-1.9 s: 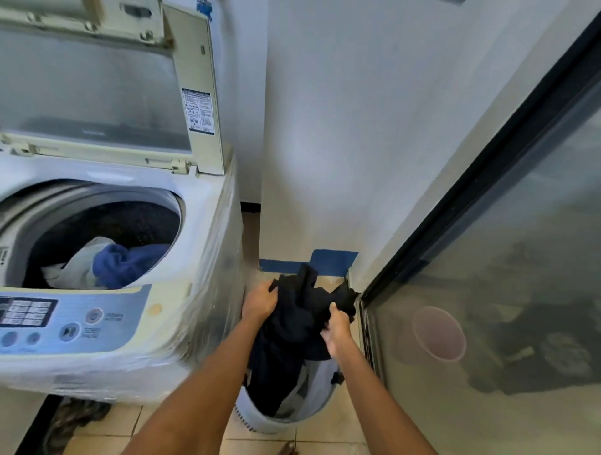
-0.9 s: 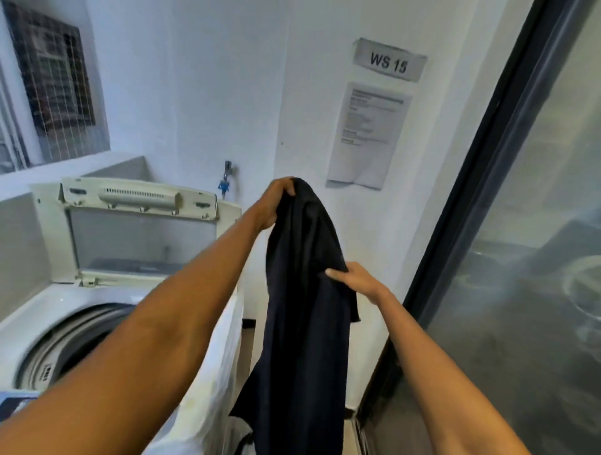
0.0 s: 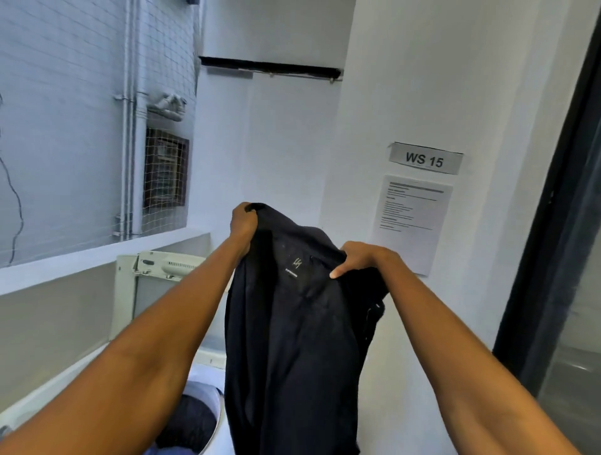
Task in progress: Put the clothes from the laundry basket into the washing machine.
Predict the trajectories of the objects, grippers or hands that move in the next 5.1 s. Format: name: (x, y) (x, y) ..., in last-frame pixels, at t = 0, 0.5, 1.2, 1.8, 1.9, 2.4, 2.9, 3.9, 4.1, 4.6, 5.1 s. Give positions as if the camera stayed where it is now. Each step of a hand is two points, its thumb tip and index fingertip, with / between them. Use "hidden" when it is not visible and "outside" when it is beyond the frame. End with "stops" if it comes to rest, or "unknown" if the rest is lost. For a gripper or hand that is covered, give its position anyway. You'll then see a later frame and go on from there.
black garment: (296, 333) (288, 331) (300, 326) (287, 323) (276, 326) (279, 351) (197, 311) (153, 450) outside (147, 435) (147, 435)
left hand: (249, 213)/(257, 206) (278, 233)/(270, 233) (302, 196)/(312, 207) (289, 187)/(286, 190) (263, 189)/(256, 192) (239, 270)/(220, 267) (181, 255)/(184, 240) outside/(156, 427) outside/(165, 447) (194, 401)/(197, 390) outside
right hand: (329, 276)/(337, 271) (344, 213)/(350, 217) (327, 190)/(317, 175) (272, 335)/(283, 318) (286, 327)/(290, 318) (280, 254)/(266, 245) (234, 218)/(227, 206) (179, 450)/(180, 418) outside/(190, 449) (200, 385)/(203, 380) outside

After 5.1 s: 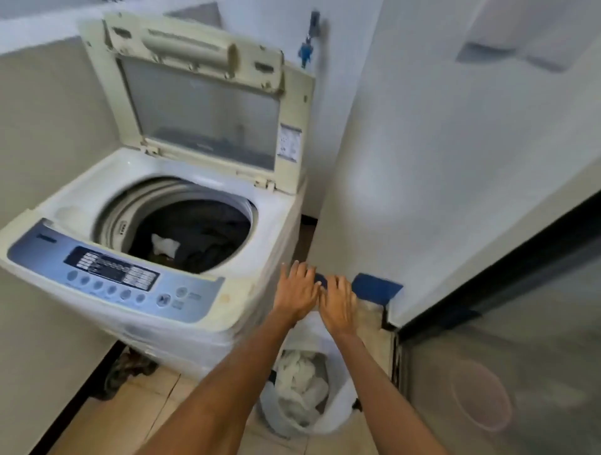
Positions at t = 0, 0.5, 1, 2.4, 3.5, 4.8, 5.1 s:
white garment: (299, 380) (299, 380) (299, 376) (410, 217) (335, 130) (181, 202) (199, 247)
left hand: (316, 281)/(312, 264) (296, 390)/(292, 373) (290, 373)/(286, 374) (394, 96)/(364, 93) outside (157, 198)/(144, 191) (163, 238)/(152, 227)
right hand: (320, 294)/(322, 289) (314, 385)/(319, 374) (298, 393)/(310, 386) (543, 54)/(543, 69) (314, 134)/(340, 61) (200, 208)/(198, 188) (177, 259)/(184, 242)

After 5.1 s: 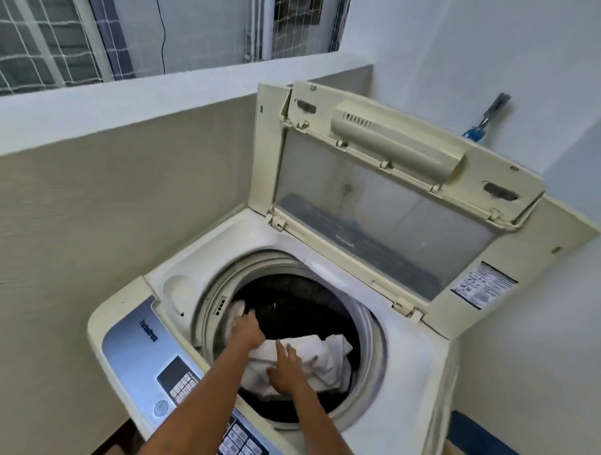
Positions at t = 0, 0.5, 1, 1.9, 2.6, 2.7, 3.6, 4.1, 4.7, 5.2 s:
white garment: (300, 364) (303, 388) stops
left hand: (260, 330)/(250, 308) (325, 321)/(326, 319) outside outside outside outside outside outside outside outside
right hand: (269, 367)/(279, 339) (344, 335)/(341, 322) outside outside outside outside outside outside unknown

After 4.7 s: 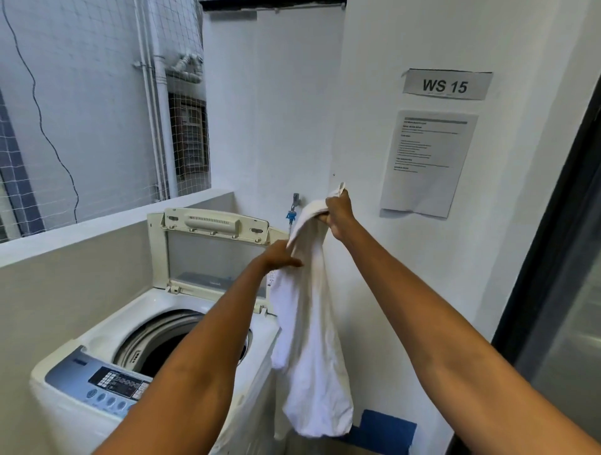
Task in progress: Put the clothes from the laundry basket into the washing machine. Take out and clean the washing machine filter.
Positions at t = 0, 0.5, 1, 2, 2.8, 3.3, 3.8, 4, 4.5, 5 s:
white garment: (310, 319) (277, 291) (259, 274) (188, 258) (184, 315) (194, 348) (183, 372) stops
left hand: (303, 267)/(295, 256) (266, 209)/(265, 220) (221, 227)/(212, 221) (179, 190)/(187, 192) (162, 296)/(161, 301) (177, 346)/(175, 341) (194, 315)/(195, 320) (198, 299)/(207, 312) (198, 295)/(211, 309) (196, 313)/(200, 317)
right hand: (330, 202)/(336, 187) (310, 221)/(307, 212) (302, 171)/(304, 168) (193, 295)/(215, 281) (195, 276)/(188, 272) (168, 366)/(180, 343) (206, 326)/(209, 325) (216, 305)/(216, 317) (223, 303)/(219, 309) (214, 316)/(211, 321)

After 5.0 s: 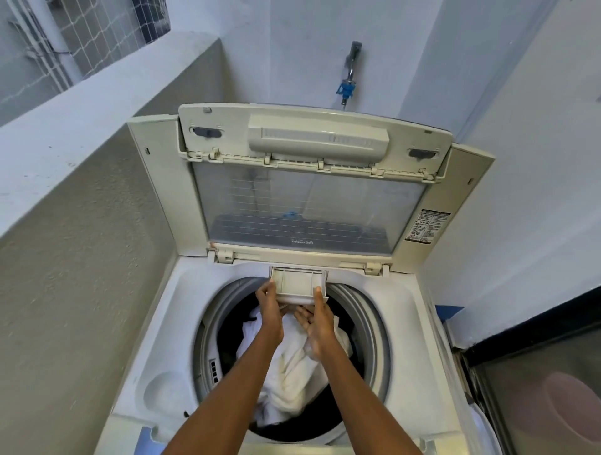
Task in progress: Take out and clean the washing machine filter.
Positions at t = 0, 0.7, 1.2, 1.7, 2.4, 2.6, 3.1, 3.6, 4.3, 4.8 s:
left hand: (274, 283)/(277, 285) (250, 298)/(256, 295) outside unknown
right hand: (314, 290)/(305, 294) (290, 306)/(291, 286) outside unknown

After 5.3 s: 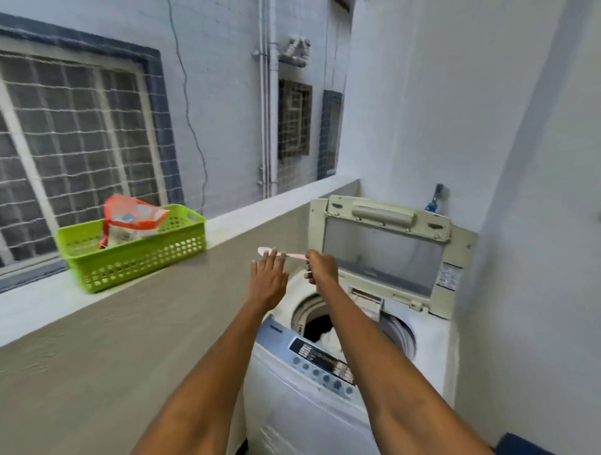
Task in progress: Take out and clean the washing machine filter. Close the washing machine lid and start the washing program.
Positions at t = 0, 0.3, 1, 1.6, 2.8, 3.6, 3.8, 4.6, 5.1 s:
pink plastic spoon: (286, 254) (348, 284) (378, 300) (369, 293) (211, 190) (156, 214) hidden hidden hidden
left hand: (285, 271)/(282, 250) (337, 297)/(334, 279) (355, 313)/(357, 298) (354, 317)/(357, 302) (208, 218)/(198, 194) (123, 231)/(131, 215) (165, 244)/(176, 222) (345, 306)/(351, 292) (351, 313)/(356, 298)
right hand: (308, 256)/(303, 265) (359, 289)/(352, 298) (393, 305)/(392, 311) (374, 296)/(376, 297) (243, 194)/(235, 202) (151, 209)/(160, 222) (182, 217)/(188, 221) (357, 308)/(356, 300) (364, 304)/(371, 301)

